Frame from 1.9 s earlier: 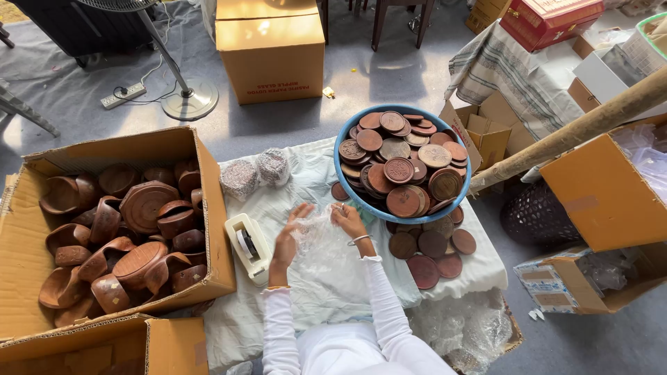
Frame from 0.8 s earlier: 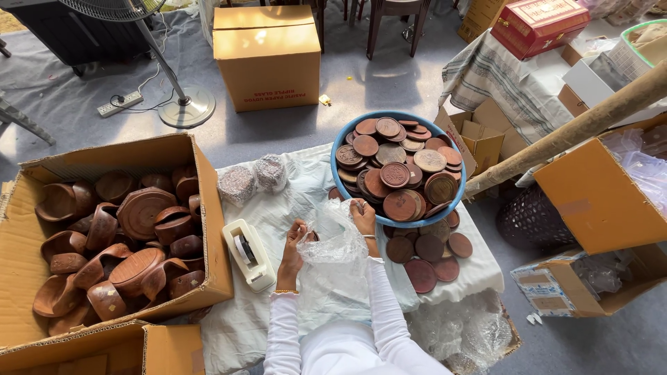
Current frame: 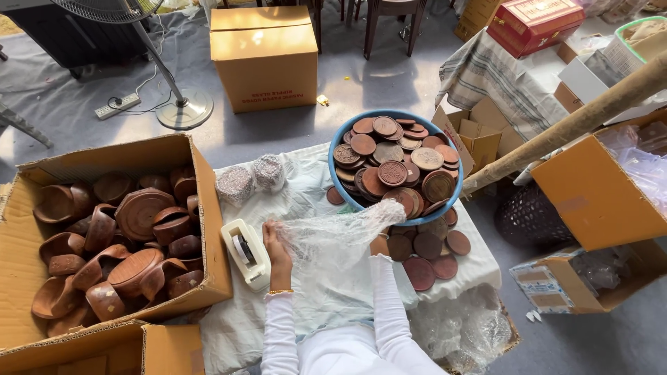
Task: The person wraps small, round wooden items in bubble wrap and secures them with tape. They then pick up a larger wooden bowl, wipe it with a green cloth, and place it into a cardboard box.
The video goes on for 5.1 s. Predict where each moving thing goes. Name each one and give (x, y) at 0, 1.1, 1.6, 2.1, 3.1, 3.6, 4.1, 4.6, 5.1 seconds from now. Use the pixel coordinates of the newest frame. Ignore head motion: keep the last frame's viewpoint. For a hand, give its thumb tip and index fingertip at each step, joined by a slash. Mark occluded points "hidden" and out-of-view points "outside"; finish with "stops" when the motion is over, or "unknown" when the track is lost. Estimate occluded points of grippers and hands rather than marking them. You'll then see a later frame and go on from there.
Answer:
large clear bubble wrap sheet: (331, 242) (342, 247) (333, 242) (336, 249) (345, 239) (327, 270) (324, 289) (400, 318) (458, 325)
left hand: (272, 223)/(274, 222) (309, 231)/(312, 227) (290, 227)/(296, 224) (281, 230)/(299, 214) (311, 238)/(322, 235) (278, 242)/(268, 237) (300, 260)/(290, 257) (338, 292)/(326, 265) (326, 264)/(321, 249)
right hand: (361, 202)/(364, 193) (357, 206)/(370, 203) (336, 224)/(345, 215) (330, 228)/(328, 227) (370, 214)/(350, 207) (371, 220)/(381, 230) (327, 269)/(341, 234) (418, 313)/(425, 303) (440, 325)/(453, 333)

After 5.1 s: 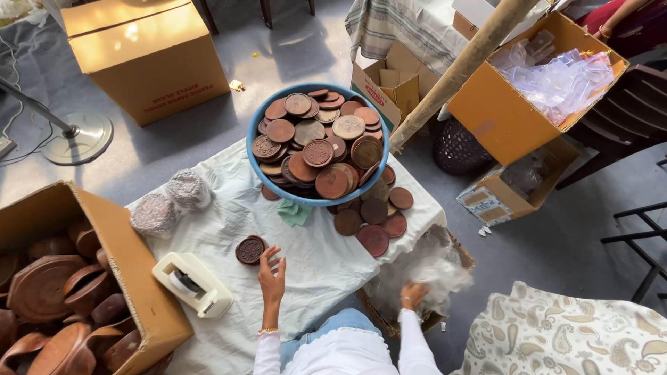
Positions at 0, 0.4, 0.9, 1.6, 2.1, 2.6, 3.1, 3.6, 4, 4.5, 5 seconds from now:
smaller clear bubble wrap sheet: hidden hidden hidden (383, 278) (306, 236) (262, 244) (270, 254) (259, 248) (263, 236) (267, 261) (278, 264)
left hand: (283, 259)/(274, 246) (276, 279)/(271, 269) (274, 276)/(268, 267) (378, 280)/(366, 242) (267, 234)/(268, 231) (238, 250)/(242, 238) (241, 248)/(253, 239) (228, 251)/(235, 240) (241, 251)/(268, 247) (245, 257)/(234, 245) (257, 261)/(257, 242)
right hand: (410, 278)/(423, 281) (389, 277)/(418, 270) (372, 294)/(379, 287) (400, 257)/(393, 257) (330, 193)/(328, 195) (291, 212)/(279, 205) (280, 218)/(274, 224) (271, 240)/(268, 247) (277, 216)/(268, 216) (263, 241)/(260, 245) (259, 243)/(268, 245)

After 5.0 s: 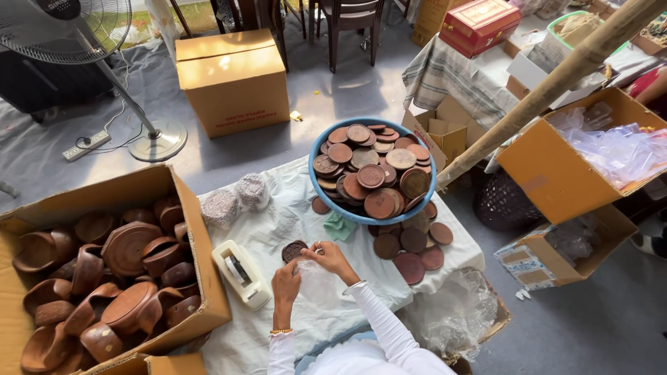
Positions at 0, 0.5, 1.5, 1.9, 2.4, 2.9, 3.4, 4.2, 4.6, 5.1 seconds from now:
smaller clear bubble wrap sheet: (316, 277) (308, 275) (342, 264) (343, 266) (331, 263) (326, 265) (317, 263) (320, 265) (322, 268) (310, 268)
left hand: (297, 271)/(300, 253) (278, 247)/(277, 249) (287, 244)/(274, 229) (328, 246)/(330, 242) (307, 231)/(307, 236) (296, 233)/(294, 237) (302, 233)/(303, 240) (304, 234)/(302, 237) (287, 234)/(289, 237) (276, 239)/(279, 245)
right hand: (302, 254)/(309, 257) (331, 272)/(333, 268) (332, 234)/(330, 236) (334, 231)/(330, 233) (334, 235)/(333, 233) (353, 238)/(352, 238) (321, 251)/(319, 233) (322, 253)/(322, 250) (341, 251)/(344, 247) (363, 236)/(358, 239)

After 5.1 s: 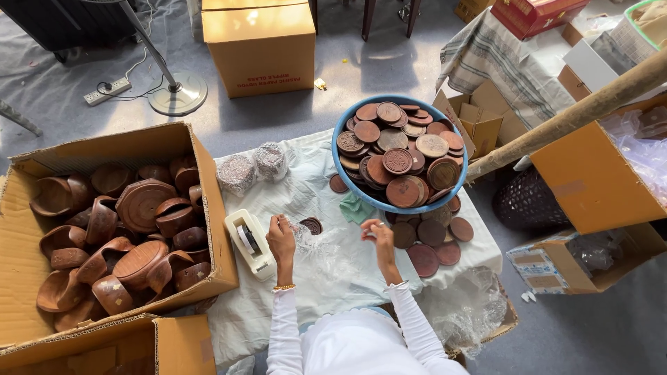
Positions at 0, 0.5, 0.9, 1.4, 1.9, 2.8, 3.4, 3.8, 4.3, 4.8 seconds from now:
smaller clear bubble wrap sheet: (313, 248) (317, 261) (325, 254) (359, 259) (335, 254) (329, 257) (341, 255) (333, 262) (336, 243) (335, 245)
left hand: (282, 215)/(284, 220) (284, 217)/(288, 221) (289, 220)/(284, 221) (337, 238)/(333, 234) (308, 221)/(306, 215) (316, 223)/(314, 217) (325, 221)/(326, 223) (321, 220)/(322, 224) (315, 208)/(316, 211) (314, 208)/(315, 212)
right hand: (372, 222)/(366, 225) (334, 242)/(337, 240) (349, 223)/(348, 230) (360, 216)/(357, 214) (357, 244)/(366, 213) (328, 233)/(335, 212) (334, 220)/(334, 215) (338, 239)/(328, 230) (338, 256)/(339, 254) (340, 232)/(360, 231)

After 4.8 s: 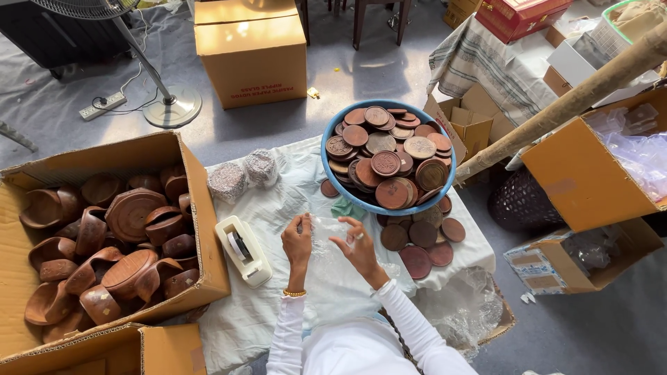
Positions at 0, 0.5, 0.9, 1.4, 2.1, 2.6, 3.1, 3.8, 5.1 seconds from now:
smaller clear bubble wrap sheet: (328, 250) (335, 247) (344, 250) (322, 253) (326, 261) (327, 259) (337, 264) (336, 265) (329, 259)
left hand: (306, 214)/(308, 218) (313, 220)/(308, 222) (329, 222)/(324, 225) (299, 212)/(302, 226) (298, 215)/(303, 226) (312, 221)/(315, 222) (323, 226)/(329, 230) (322, 226)/(320, 225) (320, 232)/(318, 230)
right hand: (332, 237)/(352, 235) (340, 209)/(355, 209) (350, 203)/(359, 207) (337, 242)/(358, 233) (342, 246)/(360, 241) (321, 244)/(342, 241) (342, 224)/(356, 227) (335, 233)/(352, 240) (332, 234)/(346, 238)

